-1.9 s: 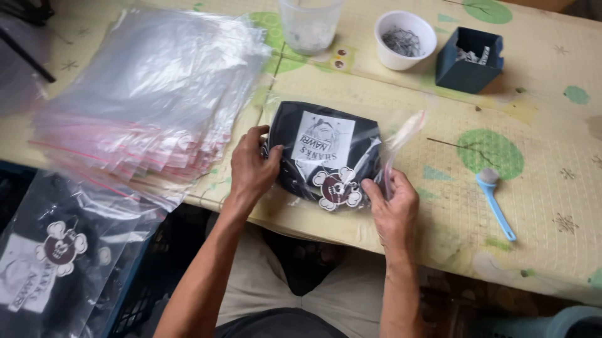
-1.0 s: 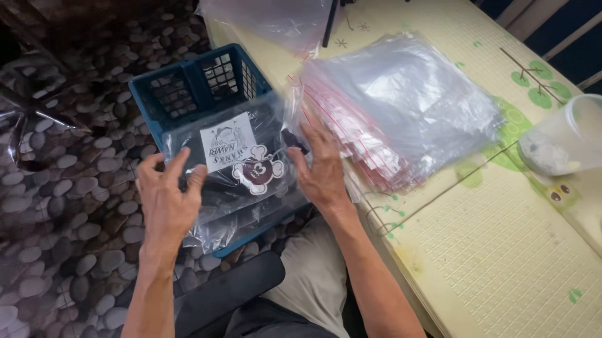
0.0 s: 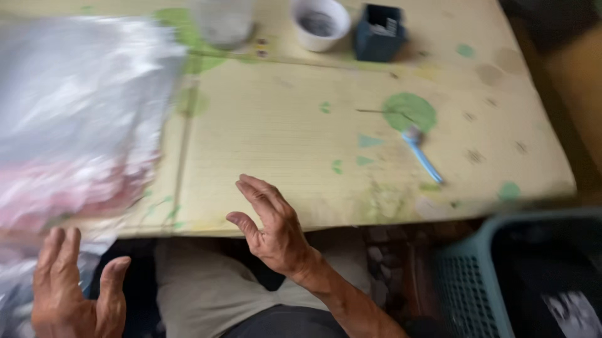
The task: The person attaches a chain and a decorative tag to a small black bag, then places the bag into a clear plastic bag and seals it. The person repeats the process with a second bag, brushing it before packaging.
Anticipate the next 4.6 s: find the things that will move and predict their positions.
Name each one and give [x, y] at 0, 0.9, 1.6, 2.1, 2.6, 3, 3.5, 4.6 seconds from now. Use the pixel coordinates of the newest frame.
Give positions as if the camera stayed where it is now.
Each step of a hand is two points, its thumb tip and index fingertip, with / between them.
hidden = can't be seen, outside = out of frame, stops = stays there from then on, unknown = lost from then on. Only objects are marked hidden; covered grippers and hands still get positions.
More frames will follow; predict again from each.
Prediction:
small black bag with strap: hidden [523, 164] [570, 243] [492, 223] [353, 167] [323, 154] [318, 134] [307, 128]
small light blue brush: [421, 155] [421, 155] [421, 155] [421, 155] [421, 155] [421, 155] [424, 144] [298, 92]
left hand: [122, 255]/[73, 230] [437, 248]/[447, 215] [473, 254]/[476, 235] [441, 210]/[435, 204] [323, 156]/[304, 115] [287, 148]/[279, 122] [283, 138]/[272, 111] [248, 117]/[248, 115]
right hand: [229, 215]/[239, 182] [494, 223]/[505, 213] [564, 258]/[578, 257] [423, 244]/[429, 229] [391, 225]/[407, 212] [424, 179]/[427, 164] [418, 149]/[413, 142] [287, 109]/[301, 96]

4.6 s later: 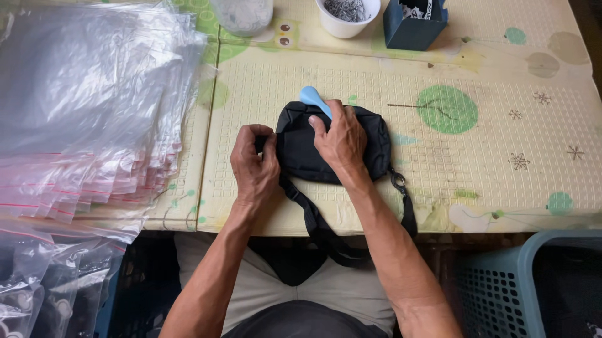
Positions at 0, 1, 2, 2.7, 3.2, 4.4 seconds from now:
small light blue brush: [322, 104] [295, 98] [302, 96] [315, 129] [360, 139] [337, 170]
left hand: [270, 134]/[269, 132] [269, 142]/[279, 136] [286, 146]/[281, 132] [307, 163]/[279, 132] [305, 179]/[278, 132] [301, 176]/[279, 133]
right hand: [311, 118]/[326, 103] [303, 109]/[303, 107] [306, 105]/[309, 95] [322, 147]/[314, 121] [367, 165]/[366, 129] [347, 196]/[336, 166]

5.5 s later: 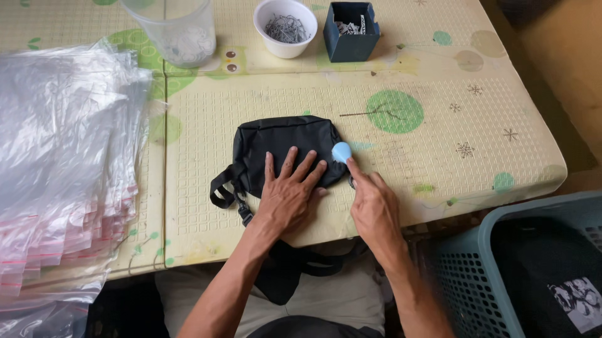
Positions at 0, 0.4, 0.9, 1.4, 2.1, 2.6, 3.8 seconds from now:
small light blue brush: [348, 164] [329, 124] [353, 114] [353, 114] [366, 152] [344, 146] [261, 127]
left hand: [326, 191]/[325, 164] [326, 190]/[325, 163] [332, 127]/[325, 104] [336, 116]/[313, 121] [319, 125]/[312, 122] [328, 128]/[312, 122] [259, 168]/[258, 151]
right hand: [360, 183]/[348, 160] [337, 135]/[328, 118] [361, 130]/[353, 110] [360, 124]/[352, 106] [382, 163]/[360, 149] [356, 161]/[346, 141] [277, 137]/[260, 125]

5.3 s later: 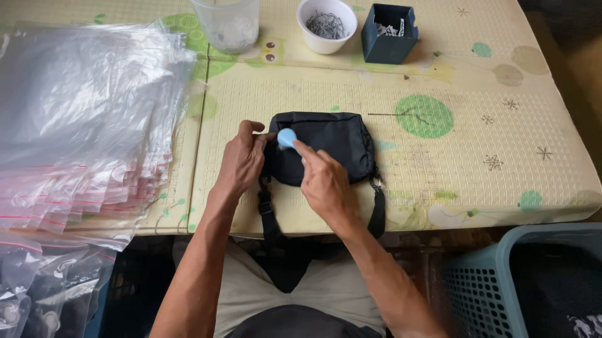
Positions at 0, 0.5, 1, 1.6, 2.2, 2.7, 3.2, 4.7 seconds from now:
small light blue brush: [296, 146] [370, 178] [325, 133] [374, 144] [348, 197] [371, 208] [333, 174] [357, 186]
left hand: [263, 137]/[264, 130] [283, 154]/[270, 136] [279, 152]/[275, 137] [280, 155]/[283, 142] [279, 154]/[283, 139] [299, 180]/[297, 168] [300, 151]/[280, 166] [298, 144]/[287, 156]
right hand: [307, 160]/[294, 142] [382, 200]/[376, 177] [334, 156]/[323, 131] [378, 165]/[369, 143] [352, 214]/[356, 185] [378, 223]/[374, 200] [343, 194]/[336, 170] [356, 209]/[358, 178]

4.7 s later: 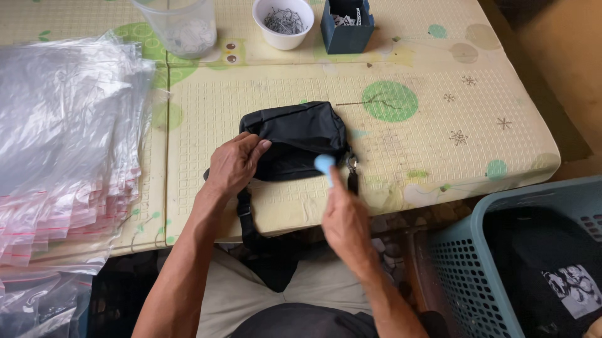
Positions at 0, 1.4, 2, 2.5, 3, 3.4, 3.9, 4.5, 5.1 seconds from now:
small light blue brush: [330, 177] [395, 180] [391, 179] [357, 171] [359, 173] [378, 173] [369, 179] [375, 174] [368, 177]
left hand: [267, 142]/[258, 155] [265, 161]/[266, 133] [360, 178]/[345, 160] [321, 166]/[330, 155] [330, 172]/[339, 157] [334, 176]/[335, 154] [356, 187]/[347, 184] [344, 178]/[340, 178] [332, 167]/[339, 164]
right hand: [332, 199]/[331, 168] [402, 200]/[397, 173] [398, 197]/[392, 173] [365, 192]/[357, 166] [370, 189]/[359, 166] [387, 191]/[377, 168] [382, 196]/[369, 173] [386, 191]/[376, 169] [377, 199]/[371, 174]

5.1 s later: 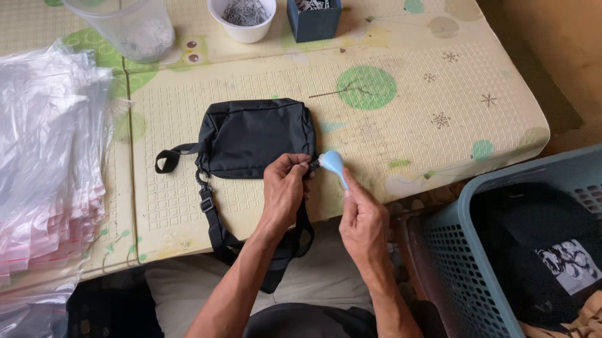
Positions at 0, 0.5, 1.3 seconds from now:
small light blue brush: [340, 174] [362, 169] [203, 184]
left hand: [303, 166]/[311, 161] [322, 176]/[315, 164] [187, 197]/[181, 189]
right hand: [352, 195]/[343, 170] [369, 188]/[366, 166] [223, 197]/[200, 180]

